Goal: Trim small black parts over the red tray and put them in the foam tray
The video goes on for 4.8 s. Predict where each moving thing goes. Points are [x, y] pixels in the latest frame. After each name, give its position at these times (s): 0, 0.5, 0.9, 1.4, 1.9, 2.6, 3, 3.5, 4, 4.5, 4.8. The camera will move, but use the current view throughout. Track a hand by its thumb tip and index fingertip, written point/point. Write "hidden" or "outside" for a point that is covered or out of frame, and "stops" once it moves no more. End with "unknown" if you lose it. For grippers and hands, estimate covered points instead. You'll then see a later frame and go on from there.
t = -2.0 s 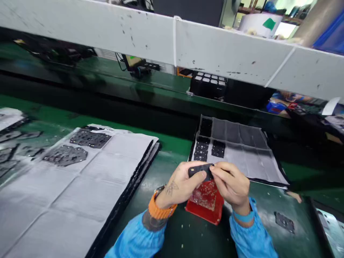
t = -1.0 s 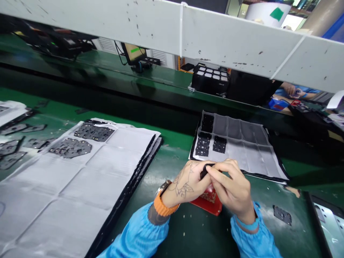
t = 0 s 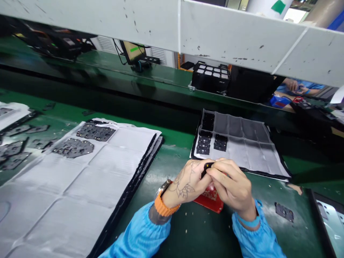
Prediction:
small black plastic plate: [207, 168] [214, 171] [218, 177] [219, 168] [231, 159] [215, 164] [215, 165] [216, 166] [208, 159] [213, 161] [215, 163]
left hand: [210, 171]/[218, 169] [210, 169]/[221, 164] [214, 180]/[219, 176] [215, 175]/[219, 151] [220, 199]/[219, 170] [213, 160]/[214, 162] [210, 156]/[211, 164] [210, 157]/[210, 166] [210, 161]/[206, 166] [212, 165]/[203, 175] [216, 168]/[216, 173]
right hand: [215, 175]/[205, 175] [232, 170]/[231, 167] [231, 173]/[223, 175] [230, 168]/[225, 163] [240, 162]/[238, 156] [223, 163]/[220, 161] [222, 163]/[219, 162] [223, 161]/[222, 167] [220, 165]/[217, 162] [220, 168]/[219, 174] [219, 170]/[220, 178]

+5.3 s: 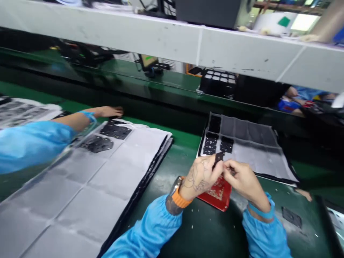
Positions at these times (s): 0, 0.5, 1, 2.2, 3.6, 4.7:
small black plastic plate: [219, 158] [218, 158] [223, 161] [226, 168] [226, 172] [222, 162]
left hand: [218, 167]/[222, 166] [218, 159]/[213, 169] [222, 164]/[220, 172] unknown
right hand: [223, 169]/[226, 176] [225, 168]/[224, 174] [227, 173]/[233, 180] [230, 166]/[228, 169] [231, 171]/[231, 176] [226, 173]/[233, 179]

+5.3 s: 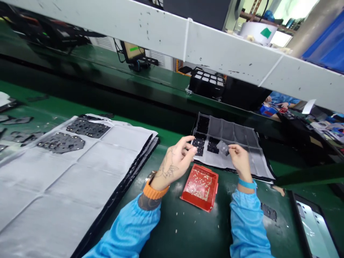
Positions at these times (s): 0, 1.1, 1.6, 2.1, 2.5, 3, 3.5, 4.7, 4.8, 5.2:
small black plastic plate: [223, 148] [214, 154] stops
small black plastic plate: [107, 115] hidden hidden [138, 102] [222, 174] [209, 166] [209, 170] [205, 164] [209, 168] [212, 174]
left hand: [196, 149]/[195, 139] [163, 132]/[162, 132] unknown

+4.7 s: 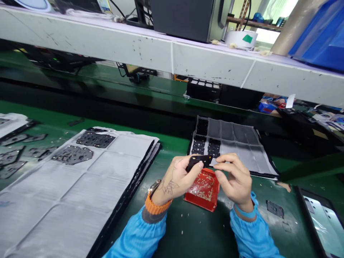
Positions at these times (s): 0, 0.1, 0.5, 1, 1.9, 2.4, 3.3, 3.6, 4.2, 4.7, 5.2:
small black plastic plate: [199, 162] [203, 165] [206, 170] [206, 171] [199, 162] [206, 166] [199, 160] [201, 161] [209, 167] stops
left hand: [202, 163]/[203, 169] [204, 165]/[208, 169] [207, 172]/[213, 174] [206, 174]/[209, 181] [201, 162]/[204, 160] [209, 168]/[212, 162] [202, 161]/[203, 158] [204, 162]/[205, 159] [212, 168]/[212, 169] [209, 166]/[211, 164] [204, 162]/[208, 165]
right hand: [218, 169]/[213, 169] [217, 170]/[211, 167] [213, 174]/[204, 171] [212, 176]/[204, 170] [219, 168]/[222, 173] [219, 168]/[219, 171] [215, 183]/[214, 187] [213, 179]/[218, 182] [218, 162]/[218, 168] stops

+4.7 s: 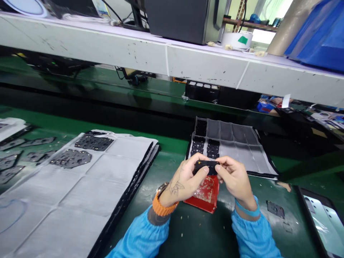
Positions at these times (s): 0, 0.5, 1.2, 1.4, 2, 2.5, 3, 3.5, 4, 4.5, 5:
small black plastic plate: [206, 168] [209, 168] [206, 169] [204, 171] [201, 163] [204, 168] [203, 167] [201, 166] [203, 167] [203, 167] [207, 173]
left hand: [207, 167]/[209, 165] [202, 163]/[206, 166] [202, 161]/[200, 168] [199, 161]/[196, 169] [202, 164]/[207, 155] [204, 172]/[213, 161] [202, 170]/[210, 158] [202, 168]/[208, 153] [202, 169]/[209, 154] [202, 171]/[210, 158] [205, 178]/[214, 162]
right hand: [214, 165]/[213, 167] [214, 163]/[215, 168] [211, 166]/[213, 171] [208, 167]/[211, 174] [212, 165]/[209, 166] [213, 176]/[216, 184] [213, 176]/[217, 182] [211, 174]/[211, 181] [212, 175]/[216, 181] [213, 177]/[216, 184] [215, 168]/[211, 172]

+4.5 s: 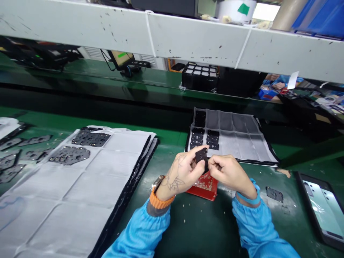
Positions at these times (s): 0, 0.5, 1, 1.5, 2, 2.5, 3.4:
small black plastic plate: [202, 158] [206, 164] [206, 163] [207, 166] [206, 166] [206, 167] [207, 172]
left hand: [200, 162]/[208, 148] [204, 169]/[213, 153] [204, 168]/[212, 151] [205, 171]/[212, 152] [204, 168]/[212, 149] [205, 169]/[213, 149] [204, 177]/[212, 151]
right hand: [212, 167]/[215, 174] [214, 159]/[210, 162] [213, 161]/[216, 164] [215, 162]/[218, 167] [213, 161]/[212, 165] [213, 162]/[213, 168] [215, 171]/[220, 172]

